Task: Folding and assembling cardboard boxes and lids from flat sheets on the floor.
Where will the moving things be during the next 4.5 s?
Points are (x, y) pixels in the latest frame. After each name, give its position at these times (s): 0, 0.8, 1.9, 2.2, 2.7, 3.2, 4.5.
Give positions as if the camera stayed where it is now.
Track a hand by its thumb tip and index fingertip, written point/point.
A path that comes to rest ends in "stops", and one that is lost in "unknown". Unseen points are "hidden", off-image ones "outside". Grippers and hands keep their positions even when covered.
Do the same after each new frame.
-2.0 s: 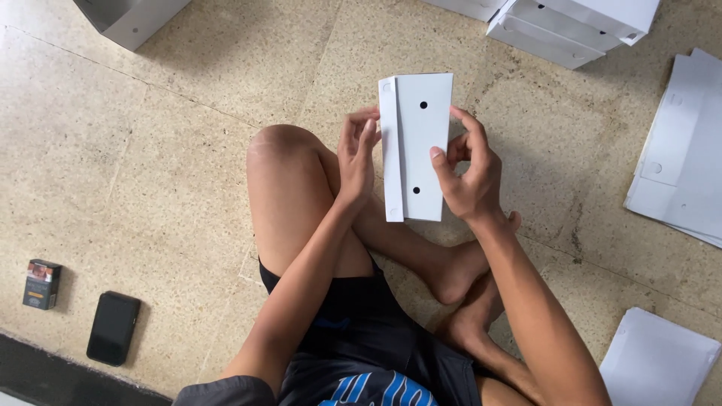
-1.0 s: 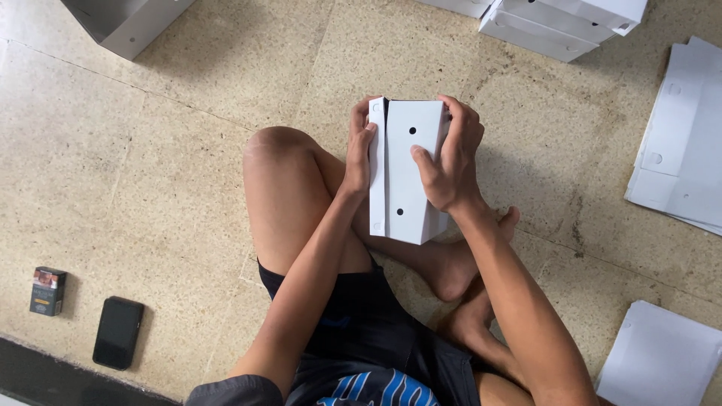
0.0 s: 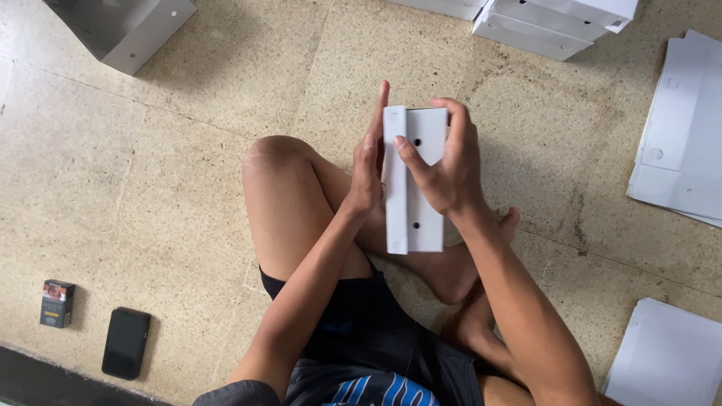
white cardboard box with lid: (414, 180) (442, 124) outside outside stops
white cardboard box blank with holes: (681, 126) (681, 126) (681, 126) (681, 126) (681, 126) (681, 127) (712, 146)
left hand: (373, 139)/(385, 90) (372, 147)/(365, 125) unknown
right hand: (394, 143)/(429, 102) (482, 131)/(491, 104) outside (532, 65)/(535, 44) (568, 206)/(604, 183) (586, 206)/(616, 186) (665, 194)/(661, 203)

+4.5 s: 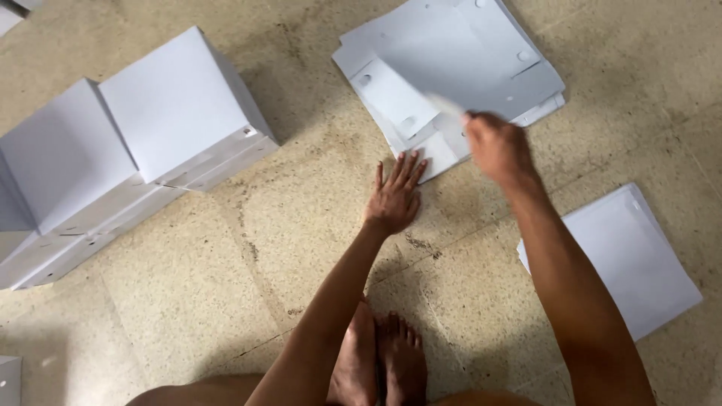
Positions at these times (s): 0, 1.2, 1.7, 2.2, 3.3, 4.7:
white cardboard box blank with holes: (446, 73) (431, 56) (434, 68) (437, 61) (419, 5) (276, 315)
left hand: (416, 196)/(426, 159) (417, 192)/(422, 157) (417, 193)/(422, 160) (428, 188)/(409, 143) (420, 175)/(405, 139) (259, 350)/(240, 335)
right hand: (466, 125)/(473, 131) (428, 94)/(436, 94) (422, 143)/(428, 141) (419, 105)/(438, 111) outside/(435, 1) (348, 341)/(350, 311)

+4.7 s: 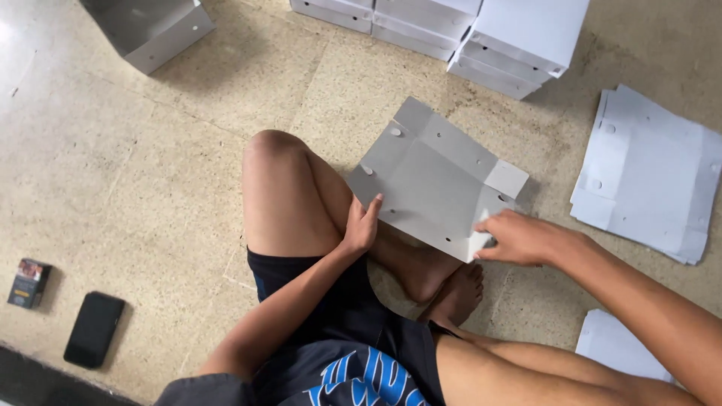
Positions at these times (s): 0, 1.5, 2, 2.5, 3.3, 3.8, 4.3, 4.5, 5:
white cardboard box blank with holes: (438, 186) (445, 150) (437, 140) (438, 142) (434, 146) (433, 148) (469, 177) (468, 173) (457, 154)
left hand: (378, 197)/(362, 175) (445, 215)/(464, 193) (464, 216)/(467, 205) (457, 209)/(464, 208) (463, 214)/(466, 206) (457, 212)/(462, 201) (461, 258)/(475, 246) (460, 242)/(470, 229) (566, 150)/(553, 118)
right hand: (475, 250)/(480, 236) (473, 218)/(484, 234) (472, 214)/(481, 198) (474, 211)/(482, 192) (470, 214)/(485, 198) (472, 221)/(472, 194) (485, 188)/(514, 177) (492, 192)/(512, 178) (485, 205)/(487, 192)

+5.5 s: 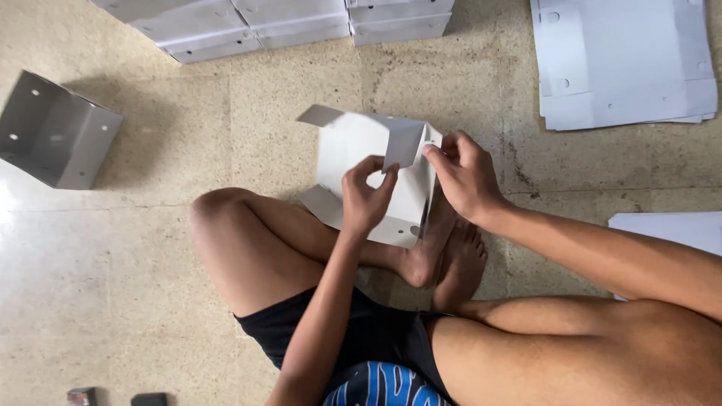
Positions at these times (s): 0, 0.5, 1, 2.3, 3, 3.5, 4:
white cardboard box blank with holes: (372, 169) (348, 171) (355, 169) (351, 169) (354, 166) (333, 149) (350, 179)
left hand: (393, 168)/(394, 162) (396, 178)/(400, 162) (403, 180)/(404, 164) (403, 177)/(405, 171) (371, 159)/(383, 159) (397, 177)/(410, 174) (381, 235)/(374, 213)
right hand: (423, 149)/(435, 157) (411, 172)/(414, 167) (415, 164)/(420, 162) (413, 179)/(413, 170) (405, 198)/(382, 149) (410, 200)/(416, 134) (418, 211)/(418, 204)

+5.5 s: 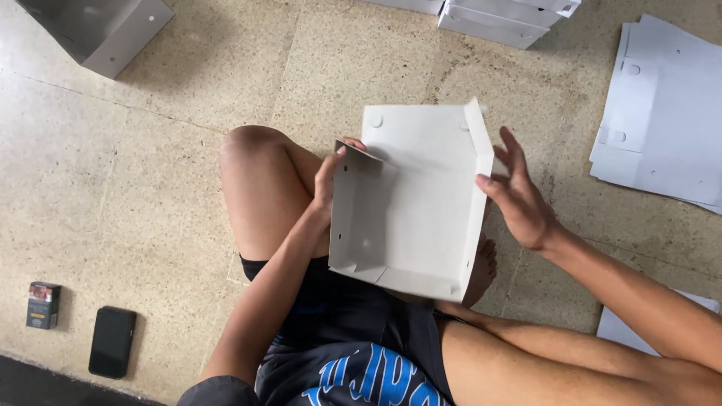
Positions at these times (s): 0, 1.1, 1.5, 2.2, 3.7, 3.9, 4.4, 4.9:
white cardboard box blank with holes: (412, 203) (485, 111) (454, 121) (429, 134) (421, 125) (422, 123) (417, 122) (405, 128)
left hand: (346, 152)/(369, 149) (454, 229)/(454, 175) (463, 213)/(464, 168) (459, 212)/(464, 185) (464, 187)/(465, 168) (466, 189)/(465, 169) (451, 184)/(459, 169) (457, 183)/(458, 168)
right hand: (472, 174)/(496, 130) (510, 150)/(526, 156) (469, 173)/(493, 168) (463, 194)/(475, 192) (476, 179)/(481, 174) (475, 176)/(480, 171) (475, 178)/(478, 177) (465, 179)/(463, 173)

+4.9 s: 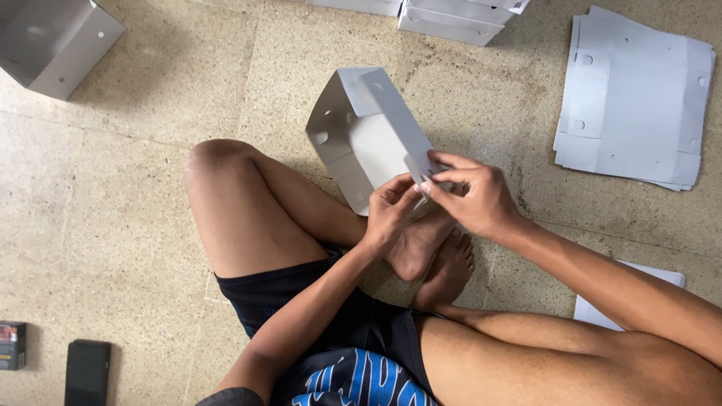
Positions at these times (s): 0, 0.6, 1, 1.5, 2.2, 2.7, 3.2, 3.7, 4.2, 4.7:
white cardboard box blank with holes: (370, 138) (364, 141) (381, 155) (397, 184) (394, 178) (385, 172) (376, 169) stops
left hand: (423, 188)/(423, 173) (411, 186)/(407, 166) (413, 223)/(421, 214) (420, 259)/(421, 253) (418, 204)/(422, 171) (417, 188)/(417, 199) (405, 182)/(404, 200) (407, 182)/(408, 200) (415, 189)/(409, 209) (394, 191)/(403, 205)
right hand: (428, 183)/(427, 178) (421, 196)/(414, 174) (434, 182)/(437, 146) (410, 224)/(443, 124) (409, 205)/(440, 119) (406, 212)/(410, 139) (412, 200)/(403, 176) (418, 189)/(417, 173) (420, 182)/(417, 171) (422, 183)/(423, 178)

